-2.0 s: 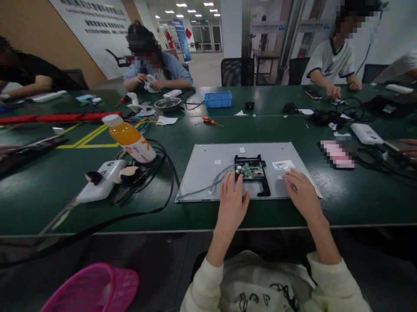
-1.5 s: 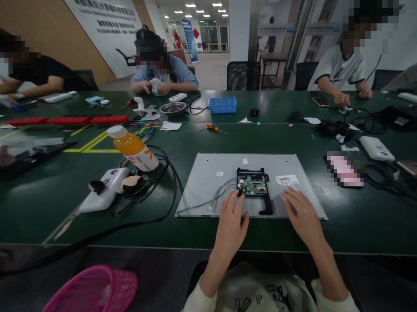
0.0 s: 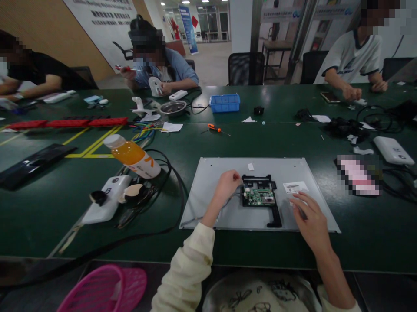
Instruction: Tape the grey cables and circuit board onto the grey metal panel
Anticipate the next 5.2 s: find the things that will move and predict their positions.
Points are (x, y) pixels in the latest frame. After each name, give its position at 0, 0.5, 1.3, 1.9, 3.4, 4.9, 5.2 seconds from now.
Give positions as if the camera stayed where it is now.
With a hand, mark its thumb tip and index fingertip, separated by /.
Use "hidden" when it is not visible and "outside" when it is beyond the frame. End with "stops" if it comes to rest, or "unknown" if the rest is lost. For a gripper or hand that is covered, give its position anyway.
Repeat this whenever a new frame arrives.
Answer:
small white tape piece: (250, 166) (250, 166) (250, 166) (264, 173) stops
long translucent tape strip: hidden hidden hidden hidden (305, 204) (272, 210) (272, 210)
left hand: (237, 181)/(241, 181) (240, 182)/(240, 178) (267, 217)/(271, 203) (268, 220)/(271, 202) (264, 218)/(263, 200) (291, 238)/(287, 214) (285, 235)/(284, 213)
right hand: (296, 208)/(290, 201) (294, 209)/(287, 202) (253, 170)/(252, 169) (268, 172)/(266, 175) (311, 213)/(308, 206) (288, 230)/(278, 213) (286, 231)/(280, 210)

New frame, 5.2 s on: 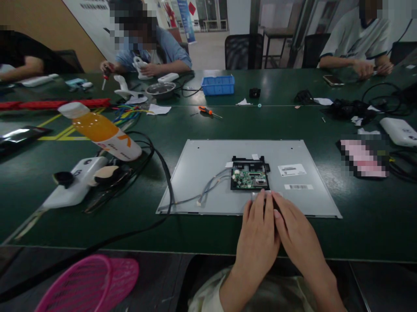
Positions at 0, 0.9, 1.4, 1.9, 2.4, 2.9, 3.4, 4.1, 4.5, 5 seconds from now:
small white tape piece: (229, 165) (229, 165) (229, 165) (229, 165) (227, 164) (229, 165) (215, 159) stops
small white tape piece: (255, 157) (255, 157) (255, 157) (255, 157) (255, 157) (255, 157) (255, 157) (255, 157) (256, 155) (258, 149)
long translucent tape strip: (261, 194) (264, 194) (276, 196) (308, 188) (300, 184) (300, 186) (298, 183) (293, 182) (301, 182) (301, 182)
left hand: (275, 223)/(275, 197) (271, 221)/(272, 198) (273, 222)/(273, 199) (274, 224)/(275, 202) (233, 167)/(237, 162) (231, 165)/(230, 165) (216, 157)/(216, 158) (240, 151)/(243, 146) (255, 156)/(256, 151) (260, 145)/(260, 145)
right hand: (275, 217)/(270, 194) (275, 218)/(270, 196) (290, 202)/(280, 189) (324, 196)/(320, 188) (305, 205)/(297, 195) (294, 207)/(288, 196) stops

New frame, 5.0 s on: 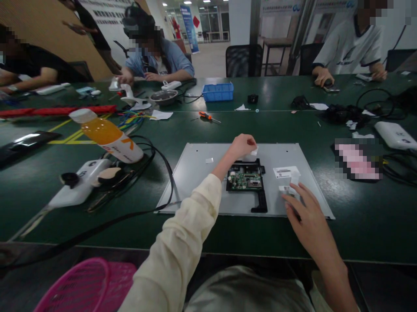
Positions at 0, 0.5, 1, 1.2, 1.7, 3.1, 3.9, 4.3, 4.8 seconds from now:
small white tape piece: (254, 152) (270, 163) (270, 163) (270, 163) (270, 163) (270, 163) (270, 163) (270, 163) hidden
left hand: (256, 149)/(257, 148) (266, 153)/(267, 150) (267, 174)/(262, 160) (264, 172)/(261, 158) (258, 189)/(252, 168) (239, 204)/(237, 183) (240, 203)/(237, 183) unknown
right hand: (288, 208)/(282, 199) (288, 207)/(282, 192) (287, 208)/(282, 193) (287, 208)/(282, 192) (288, 207)/(284, 190) (251, 213)/(246, 198) (267, 209)/(265, 189) (295, 191)/(296, 173) (278, 174)/(280, 160)

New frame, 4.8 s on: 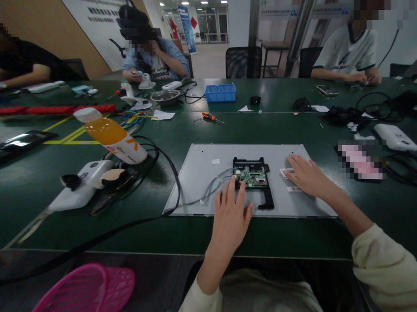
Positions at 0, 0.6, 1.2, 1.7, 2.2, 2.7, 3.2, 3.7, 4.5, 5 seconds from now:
small white tape piece: (216, 161) (216, 161) (215, 161) (214, 155) (228, 163) stops
left hand: (249, 205)/(246, 184) (215, 152)/(217, 150) (216, 162)/(216, 161) (215, 155)/(216, 157) (227, 163)/(230, 164) (231, 165)/(232, 166) (229, 164)/(231, 166) (228, 165)/(232, 165) (243, 175)/(250, 169) (250, 191)/(257, 179)
right hand: (286, 174)/(286, 160) (286, 172)/(286, 159) (287, 172)/(285, 159) (291, 167)/(293, 156) (291, 168)/(292, 156) (291, 168)/(293, 155) (291, 168)/(293, 156) (291, 167)/(291, 155) (299, 162)/(297, 153) (305, 158)/(300, 156)

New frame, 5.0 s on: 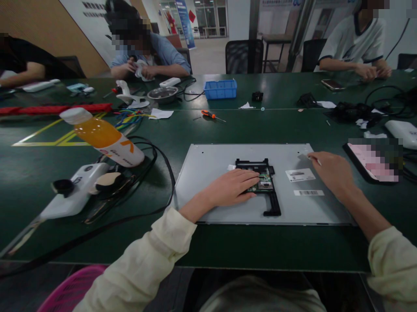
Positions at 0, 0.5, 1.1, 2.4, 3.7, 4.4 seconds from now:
small white tape piece: (306, 155) (284, 153) (258, 158) stops
long translucent tape strip: (328, 171) (328, 171) (328, 171) (328, 171) (329, 173) (279, 197)
right hand: (313, 159)/(307, 156) (285, 157)/(279, 149) (263, 159)/(261, 161) (261, 162)/(257, 165) (330, 168)/(327, 166) (286, 190)/(284, 189)

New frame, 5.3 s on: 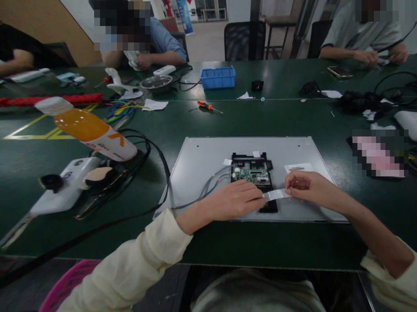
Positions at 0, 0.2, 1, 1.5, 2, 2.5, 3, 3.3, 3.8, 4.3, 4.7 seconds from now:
left hand: (258, 205)/(265, 204) (258, 205)/(264, 204) (266, 205)/(276, 199) (265, 205)/(276, 200) stops
right hand: (285, 194)/(288, 191) (286, 194)/(288, 192) (285, 194)/(284, 195) (281, 196)/(277, 198) (280, 194)/(276, 197) (280, 194)/(277, 198) (281, 195)/(277, 198) (281, 195)/(277, 198) (283, 190)/(280, 187) (281, 198)/(277, 195) (282, 198)/(278, 196)

